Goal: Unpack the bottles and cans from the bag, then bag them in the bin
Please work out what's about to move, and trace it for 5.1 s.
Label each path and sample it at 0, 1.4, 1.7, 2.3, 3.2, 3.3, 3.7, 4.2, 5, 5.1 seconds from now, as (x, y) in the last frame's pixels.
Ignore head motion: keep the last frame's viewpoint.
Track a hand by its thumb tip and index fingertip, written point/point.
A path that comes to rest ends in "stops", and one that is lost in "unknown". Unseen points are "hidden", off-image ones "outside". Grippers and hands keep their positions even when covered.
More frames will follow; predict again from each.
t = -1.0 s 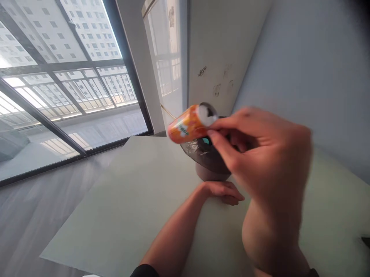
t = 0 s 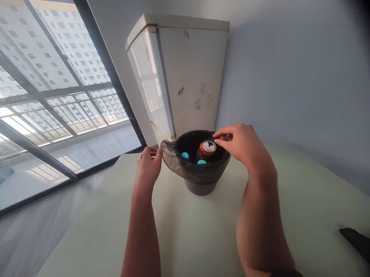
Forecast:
black trash bag: (195, 160) (204, 140) (200, 140) (202, 151) (199, 151) (199, 151) (198, 148) (192, 161) (189, 155) (190, 156)
brown plastic waste bin: (201, 175) (201, 175) (201, 175) (201, 175) (201, 175) (201, 175) (201, 175) (194, 190) (190, 192) (190, 192)
left hand: (162, 149)/(159, 154) (138, 141)/(143, 149) (122, 140)/(125, 147) (104, 141)/(114, 147) (172, 154)/(176, 158) (174, 155)/(179, 159) (174, 152)/(178, 157) (162, 149)/(166, 161) (149, 143)/(150, 136) (146, 143)/(149, 138)
right hand: (218, 142)/(213, 141) (275, 112)/(287, 124) (287, 107)/(295, 119) (292, 101)/(281, 106) (244, 118)/(241, 132) unknown

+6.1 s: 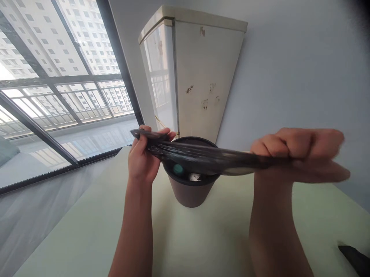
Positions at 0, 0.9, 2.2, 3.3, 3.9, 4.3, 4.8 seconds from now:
left hand: (148, 129)/(151, 135) (154, 141)/(154, 137) (182, 139)/(183, 138) (197, 150)/(190, 148) (182, 135)/(184, 147) (196, 148)/(192, 148) (193, 147)/(198, 149)
right hand: (311, 162)/(307, 162) (219, 148)/(224, 151) (204, 140)/(202, 138) (196, 140)/(198, 146) (201, 133)/(205, 144) (199, 134)/(205, 142) (205, 134)/(212, 131)

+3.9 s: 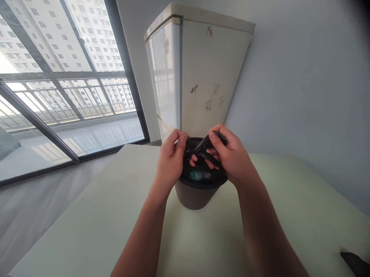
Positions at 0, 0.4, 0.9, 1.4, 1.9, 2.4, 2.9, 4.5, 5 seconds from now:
left hand: (190, 134)/(191, 145) (203, 147)/(199, 147) (199, 146)/(204, 149) (196, 140)/(189, 157) (185, 142)/(184, 141) (197, 151)/(203, 146) (200, 141)/(203, 139) (183, 140)/(190, 136) (188, 143)/(189, 139)
right hand: (209, 132)/(212, 143) (207, 133)/(212, 142) (213, 133)/(220, 131) (196, 153)/(198, 148) (207, 145)/(219, 157) (204, 146)/(201, 154) (194, 151)/(199, 159) unknown

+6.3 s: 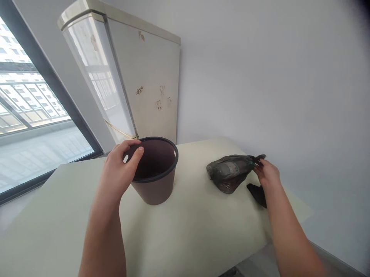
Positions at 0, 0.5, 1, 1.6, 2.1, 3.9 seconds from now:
black trash bag: (231, 172) (242, 174) stops
black trash bag: (257, 195) (257, 195) (251, 188) (182, 169) (189, 181) (150, 167)
left hand: (142, 148)/(143, 145) (138, 147)/(137, 142) (153, 183)/(152, 179) (170, 172)/(163, 161) (125, 153)/(129, 160) (96, 157)/(108, 183)
right hand: (258, 159)/(259, 159) (264, 181)/(267, 179) (257, 162)/(251, 160) (185, 129)/(185, 136) (196, 178)/(188, 166) (175, 201)/(162, 190)

